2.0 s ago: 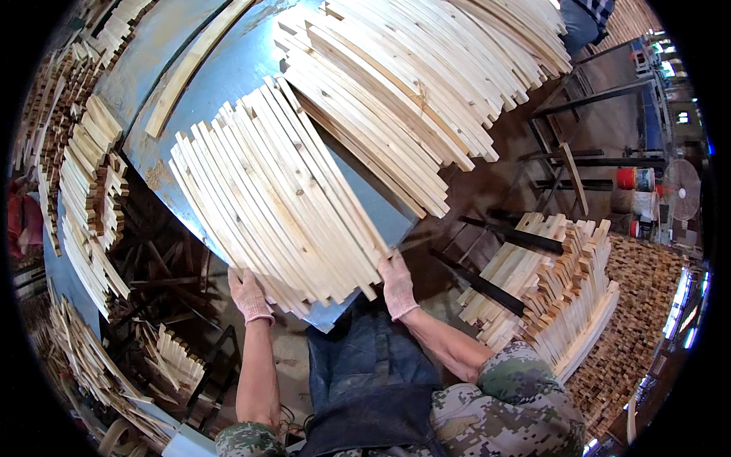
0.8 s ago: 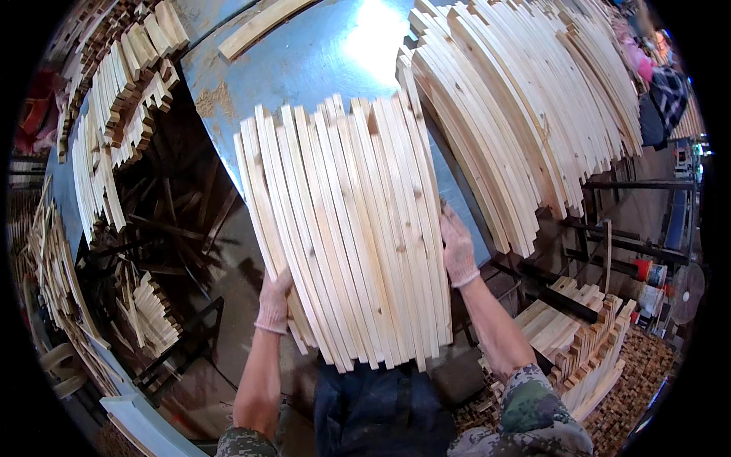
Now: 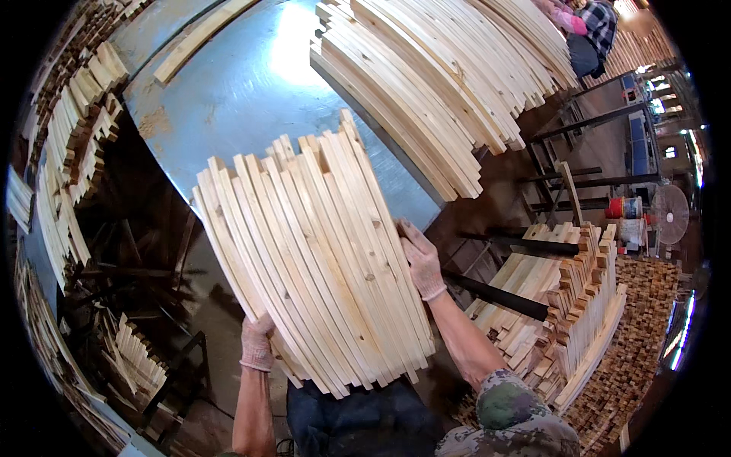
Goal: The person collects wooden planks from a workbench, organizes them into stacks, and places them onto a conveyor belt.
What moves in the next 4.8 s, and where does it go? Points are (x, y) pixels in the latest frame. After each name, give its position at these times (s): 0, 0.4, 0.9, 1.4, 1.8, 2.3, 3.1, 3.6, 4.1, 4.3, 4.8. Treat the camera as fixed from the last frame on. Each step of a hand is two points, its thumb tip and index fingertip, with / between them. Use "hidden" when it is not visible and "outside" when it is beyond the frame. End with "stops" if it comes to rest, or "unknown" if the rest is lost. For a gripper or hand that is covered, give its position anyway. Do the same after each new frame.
large bundle of pale wooden planks: (314, 260) (339, 291) (326, 289) (208, 372) outside outside outside outside outside stops
left hand: (272, 310)/(272, 301) (298, 343)/(294, 330) (293, 359)/(289, 346) (247, 454)/(226, 430) outside outside outside outside outside stops
right hand: (396, 246)/(394, 225) (419, 282)/(411, 270) (424, 253)/(403, 251) (255, 248)/(241, 253) (116, 371)/(128, 379) outside outside outside outside outside outside

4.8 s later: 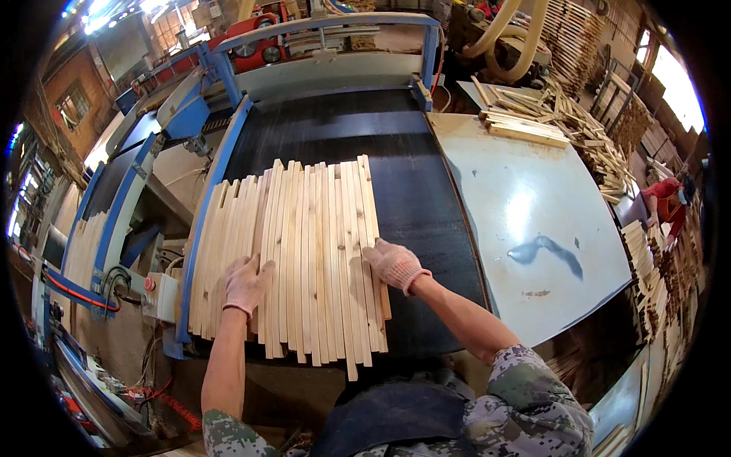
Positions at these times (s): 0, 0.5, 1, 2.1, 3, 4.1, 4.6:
large bundle of pale wooden planks: (318, 260) (315, 264) (389, 239) (391, 253) (390, 252) (390, 246) (352, 140)
thin bunch of a few wooden planks: hidden hidden hidden (457, 217) (474, 240) (495, 216) (499, 227)
left hand: (272, 267)/(256, 260) (281, 279)/(273, 259) (386, 254)/(371, 230) (405, 264)/(383, 235) (407, 259)/(385, 233) (412, 261)/(388, 234) (289, 268)/(255, 252)
right hand: (365, 256)/(375, 249) (354, 261)/(378, 258) (458, 230)/(461, 221) (456, 241)/(468, 239) (484, 315)/(485, 275) (503, 289)/(515, 263) (510, 282)/(524, 257)

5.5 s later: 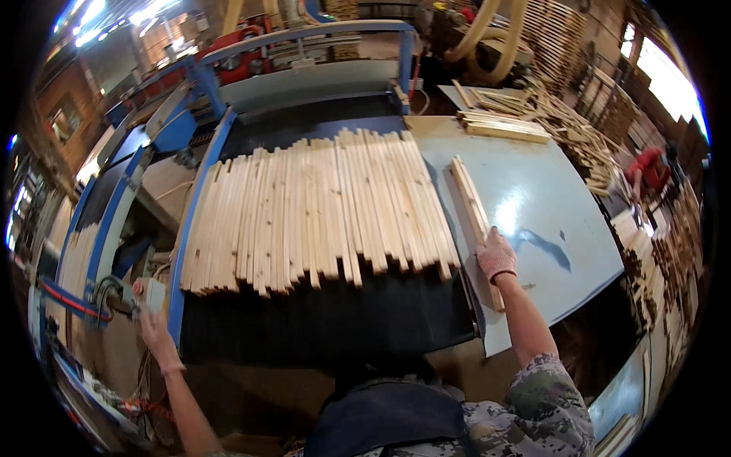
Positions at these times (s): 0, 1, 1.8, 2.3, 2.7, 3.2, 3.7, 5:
thin bunch of a few wooden planks: (476, 226) (479, 226) (475, 225) (474, 229) (467, 225) (541, 132) stops
left hand: (163, 313)/(158, 307) (324, 387)/(326, 388) (327, 397)/(328, 398) (333, 380)/(334, 382) (350, 359)/(348, 362) (390, 366)/(383, 367) (473, 353)/(461, 350) (583, 315)/(582, 315)
right hand: (484, 247)/(495, 239) (477, 244)/(492, 229) (476, 243)/(489, 230) (476, 241)/(484, 237) (484, 249)/(497, 238) (524, 367)/(527, 361) (477, 442)/(473, 444) (567, 371)/(563, 374)

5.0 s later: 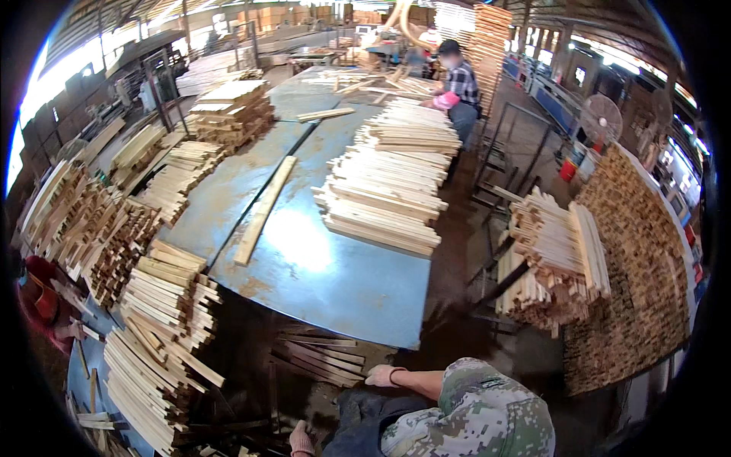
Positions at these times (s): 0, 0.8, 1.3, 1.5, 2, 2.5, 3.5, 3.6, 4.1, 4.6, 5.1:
medium bundle of pale wooden planks: (154, 360) (154, 360) (147, 371) (150, 373) (150, 373) (156, 379) (189, 398) (187, 397) (154, 400) outside outside
left hand: (303, 423)/(305, 426) (213, 429)/(217, 427) (159, 418)/(163, 424) (159, 405)/(167, 416) (156, 397)/(161, 407) (165, 405)/(167, 413) (213, 433)/(215, 428) (213, 432)/(211, 427) (173, 439)/(184, 430) outside outside
right hand: (373, 385)/(375, 382) (227, 384)/(230, 379) (195, 374)/(203, 366) (179, 378)/(186, 366) (164, 375)/(176, 360) (176, 385)/(186, 368) (203, 401)/(214, 390) (198, 400)/(207, 389) (177, 397)/(172, 388) outside outside

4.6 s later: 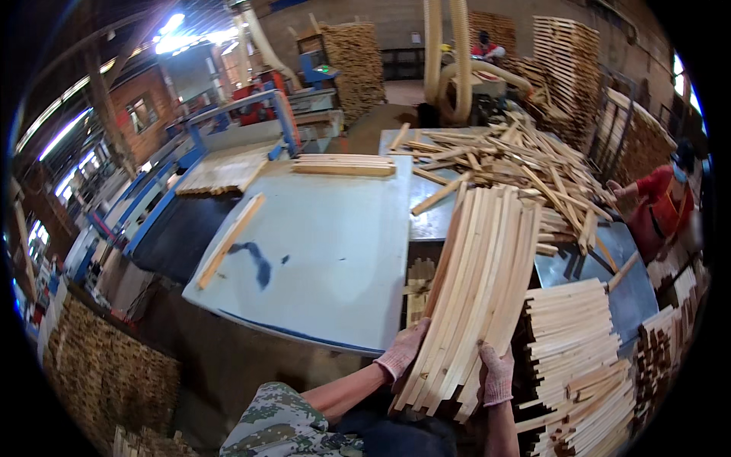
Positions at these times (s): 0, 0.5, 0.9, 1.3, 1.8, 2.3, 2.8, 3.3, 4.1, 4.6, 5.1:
medium bundle of pale wooden planks: (477, 299) (331, 305) (294, 274) (258, 245) (251, 242) (253, 242) (252, 234) (316, 258) (270, 250) stops
left hand: (428, 318)/(430, 330) (306, 315)/(314, 319) (275, 288)/(280, 279) (236, 263)/(236, 266) (234, 243)/(231, 251) (245, 242)/(240, 244) (244, 233)/(243, 232) (295, 256)/(289, 257) (237, 252)/(227, 237) (249, 273)/(247, 253) (249, 278)/(244, 256)
right hand: (485, 346)/(491, 333) (348, 325)/(354, 318) (296, 290)/(308, 289) (259, 258)/(278, 264) (254, 252)/(282, 253) (251, 247)/(280, 247) (252, 244)/(276, 245) (322, 266)/(344, 267) (298, 247)/(320, 241) (277, 202)/(281, 193) (273, 193)/(280, 184)

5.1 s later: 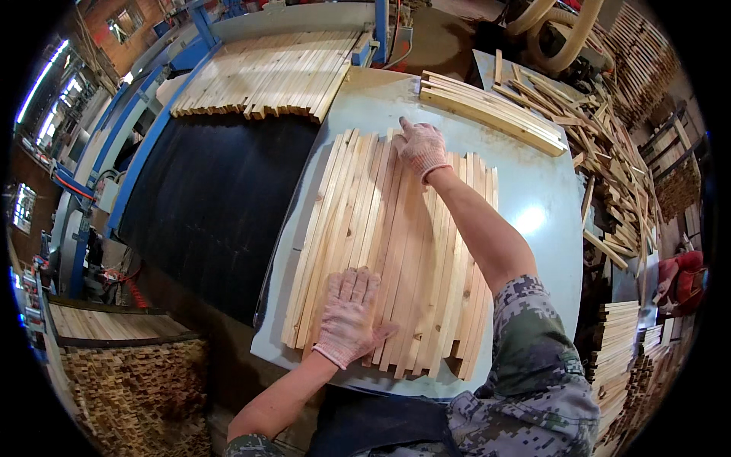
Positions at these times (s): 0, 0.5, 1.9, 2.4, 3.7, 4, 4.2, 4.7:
single tan wooden plank: (385, 234) (415, 202) outside outside (649, 288) stops
left hand: (398, 325)/(372, 276) (395, 321)/(384, 271) outside outside (494, 414)/(492, 402) (516, 423)/(514, 411) (538, 422)/(534, 412) (569, 414)/(570, 401)
right hand: (398, 137)/(405, 120) (438, 148)/(453, 130) outside outside (554, 383)/(560, 370) (498, 439)/(497, 439) (505, 440)/(502, 443) (550, 429)/(543, 426)

